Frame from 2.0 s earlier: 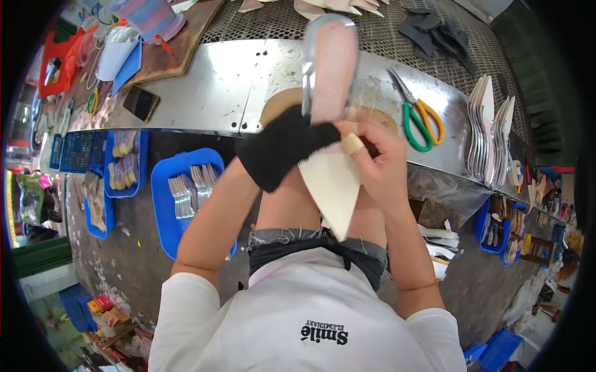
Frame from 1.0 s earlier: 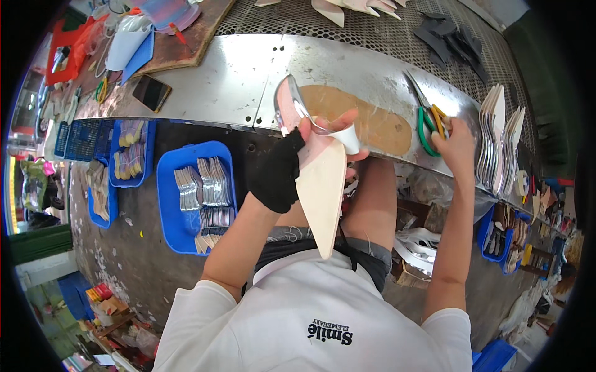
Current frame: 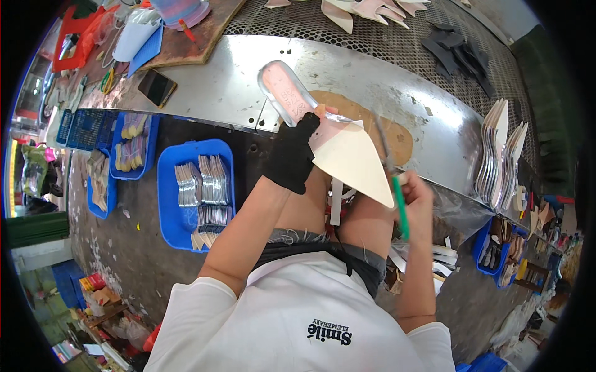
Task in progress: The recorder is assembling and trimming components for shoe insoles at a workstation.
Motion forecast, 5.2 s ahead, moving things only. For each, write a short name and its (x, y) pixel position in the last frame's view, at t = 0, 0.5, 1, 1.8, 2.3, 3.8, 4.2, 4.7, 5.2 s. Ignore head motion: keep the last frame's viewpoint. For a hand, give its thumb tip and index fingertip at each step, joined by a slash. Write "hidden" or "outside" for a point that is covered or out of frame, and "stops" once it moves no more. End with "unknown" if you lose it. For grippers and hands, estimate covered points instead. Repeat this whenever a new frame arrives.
pink and cream pointed insole: (328, 138) (356, 146) (369, 165) (369, 178) (388, 161) (383, 145) (383, 155) (364, 152) (372, 161)
green and yellow handled scissors: (393, 177) (425, 135) stops
silver edging strip: (273, 64) (333, 35) (382, 71) (405, 106) (410, 92) (424, 64) (423, 81) (393, 67) (406, 81)
left hand: (315, 110)/(328, 112) (367, 133)/(364, 128) (369, 144)/(362, 145) (385, 183)/(370, 171) (381, 186)/(387, 142) (363, 176)/(369, 146) (355, 189)/(361, 160) (369, 141)/(371, 149) (366, 134)/(376, 144)
right hand: (380, 194)/(392, 187) (379, 158)/(387, 168) (380, 153)/(397, 165) (382, 131)/(407, 96) (410, 95)/(404, 103) (384, 112)/(436, 73) (414, 85)/(418, 80) (405, 126)/(397, 130) (428, 130)/(434, 123)

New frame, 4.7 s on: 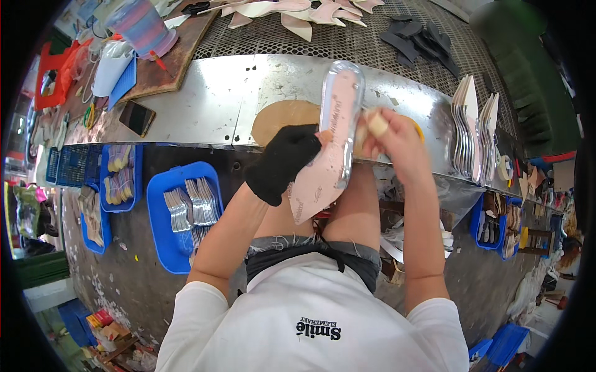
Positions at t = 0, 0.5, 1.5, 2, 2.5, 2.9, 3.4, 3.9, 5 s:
pink and cream pointed insole: (331, 149) (340, 157) hidden hidden hidden hidden hidden hidden hidden
pink and cream pointed insole: hidden hidden (262, 1) (261, 12) (311, 92) (313, 95) (313, 95) (313, 95) (299, 117)
green and yellow handled scissors: (415, 128) (415, 128) (400, 102) (403, 106) stops
silver edging strip: (346, 65) (361, 76) hidden hidden hidden hidden hidden hidden hidden
silver edging strip: hidden hidden (273, 119) (270, 123) (323, 123) (334, 126) (237, 110) (337, 155) (343, 143)
left hand: (332, 138)/(337, 145) (330, 132)/(342, 140) (268, 96)/(265, 100) (262, 100)/(261, 104) (313, 124)/(314, 126) (322, 128)/(322, 109) (160, 34)/(162, 38) (328, 140)/(337, 124) (293, 114)/(289, 102)
right hand: (365, 118)/(359, 123) (388, 118)/(393, 110) (379, 92)/(387, 76) (290, 10)/(293, 12) (363, 117)/(364, 95) (333, 123)/(323, 118) (309, 192)/(309, 194) (344, 170)/(351, 145) (316, 104)/(315, 97)

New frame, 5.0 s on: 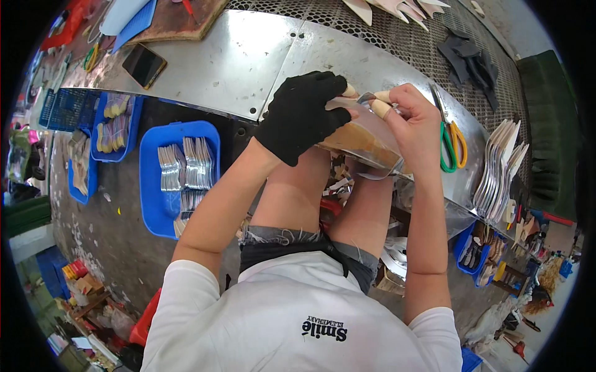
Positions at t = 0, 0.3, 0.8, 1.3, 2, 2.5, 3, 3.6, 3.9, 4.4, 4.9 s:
pink and cream pointed insole: (359, 117) (356, 114) (360, 118) (366, 122) (389, 141) (396, 160) (363, 195) (358, 212) (385, 179) (382, 183) (369, 171)
silver edging strip: (396, 160) (398, 160) (385, 162) (414, 167) (425, 155) (421, 162) (407, 187) (405, 163) (404, 72) (384, 69) (373, 52)
left hand: (348, 109)/(347, 93) (352, 110)/(348, 92) (355, 105)/(353, 93) (350, 106)/(367, 96) (381, 125)/(396, 114) (390, 147)/(394, 130) (348, 207)/(335, 190) (371, 219)/(361, 217) (392, 136)/(396, 141) (383, 131)/(386, 128) (373, 105)/(366, 91)
right hand: (377, 106)/(377, 97) (385, 103)/(384, 93) (379, 110)/(379, 99) (390, 118)/(391, 108) (422, 140)/(419, 128) (414, 156)/(418, 151) (419, 185)/(424, 182) (430, 224)/(428, 218) (405, 194)/(409, 197) (391, 192)/(401, 197) (383, 171)/(393, 166)

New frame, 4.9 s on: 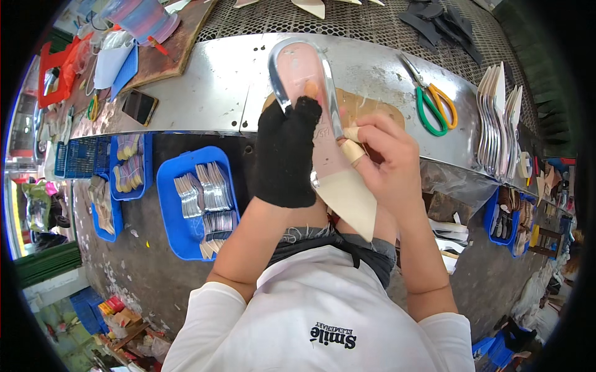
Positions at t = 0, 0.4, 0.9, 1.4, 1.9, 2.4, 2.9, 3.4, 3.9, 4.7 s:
pink and cream pointed insole: (326, 144) (329, 144) (316, 145) (307, 163) (302, 167) (319, 181) (338, 152) (353, 163) (356, 175) (383, 175)
green and yellow handled scissors: (426, 93) (426, 93) (426, 93) (430, 94) (406, 205) (374, 225) (417, 119) stops
silver edging strip: (300, 40) (314, 37) (279, 46) (262, 74) (258, 108) (263, 98) (280, 42) (349, 57) (372, 85) (383, 76)
left hand: (307, 84)/(313, 76) (341, 124)/(351, 114) (312, 110)/(324, 113) (304, 143)/(306, 131) (289, 135)/(301, 133) (316, 160)/(317, 151) (352, 154)/(347, 130) (346, 126)/(343, 118) (368, 168)/(359, 161) (350, 154)/(367, 129)
right hand: (348, 144)/(357, 136) (346, 138)/(345, 132) (373, 156)/(369, 147) (440, 117)/(447, 105) (391, 214)/(398, 196) (364, 238)/(376, 232) (371, 162)/(375, 170) (366, 158)/(384, 162) (379, 102)/(389, 112) (399, 77)/(386, 90)

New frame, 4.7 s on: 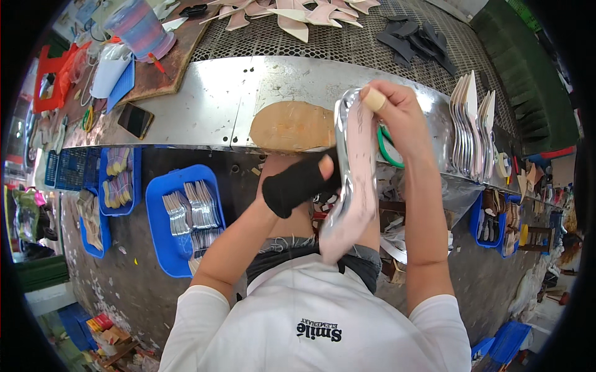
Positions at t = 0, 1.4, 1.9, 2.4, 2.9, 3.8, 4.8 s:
pink and cream pointed insole: (356, 177) (339, 161) (342, 158) (328, 155) (482, 125) hidden hidden
silver edging strip: (353, 93) (370, 85) (374, 90) (371, 95) (486, 143) hidden hidden
bundle of silver-white strips: (400, 240) (400, 240) (400, 240) (400, 240) (400, 240) (425, 244) (429, 215)
left hand: (326, 159)/(343, 141) (330, 183)/(331, 144) (314, 194)/(319, 156) (310, 156)/(317, 141) (296, 168)/(319, 172) (327, 201)/(334, 201) (408, 202)/(405, 187)
right hand: (364, 93)/(355, 105) (339, 119)/(369, 79) (374, 90)/(372, 99) (390, 112)/(393, 96) (478, 141)/(494, 137) (396, 232)/(402, 222) (408, 211)/(424, 182)

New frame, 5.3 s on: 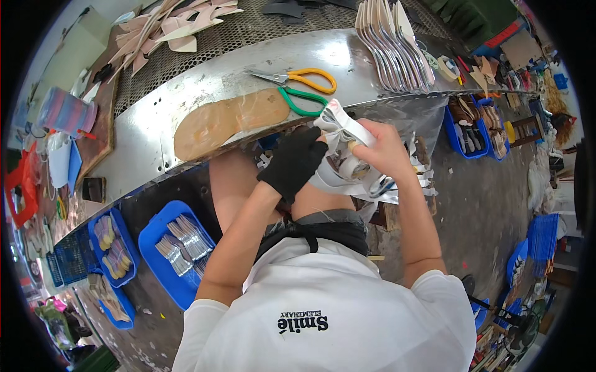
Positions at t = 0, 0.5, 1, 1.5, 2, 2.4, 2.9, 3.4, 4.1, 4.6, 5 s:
bundle of silver-white strips: (352, 158) (416, 158) (436, 169) (377, 187) (351, 193) stops
long silver-white strip: hidden (240, 170) (215, 191) (231, 150) (196, 167) (160, 168) (190, 171) (128, 219) (112, 249) (191, 222) (164, 205)
translucent backing strip: hidden hidden hidden hidden hidden hidden hidden hidden (185, 202) (282, 147) (357, 141)
left hand: (323, 147)/(325, 140) (120, 158)/(130, 146) (187, 153)/(203, 143) (235, 147)/(227, 120) (202, 129)/(198, 111) (149, 142)/(156, 121) (180, 151)/(183, 137) (122, 209)/(125, 192) (113, 251)/(105, 223) (189, 235)/(193, 222) (79, 268)/(80, 258)
right hand: (357, 146)/(355, 134) (563, 170)/(561, 177) (416, 144)/(429, 137) (345, 159)/(345, 136) (238, 147)/(234, 108) (324, 107)/(326, 106) (275, 156)/(267, 151) (396, 148)/(404, 140) (267, 168)/(262, 162) (418, 86)/(405, 65) (472, 112)/(472, 107)

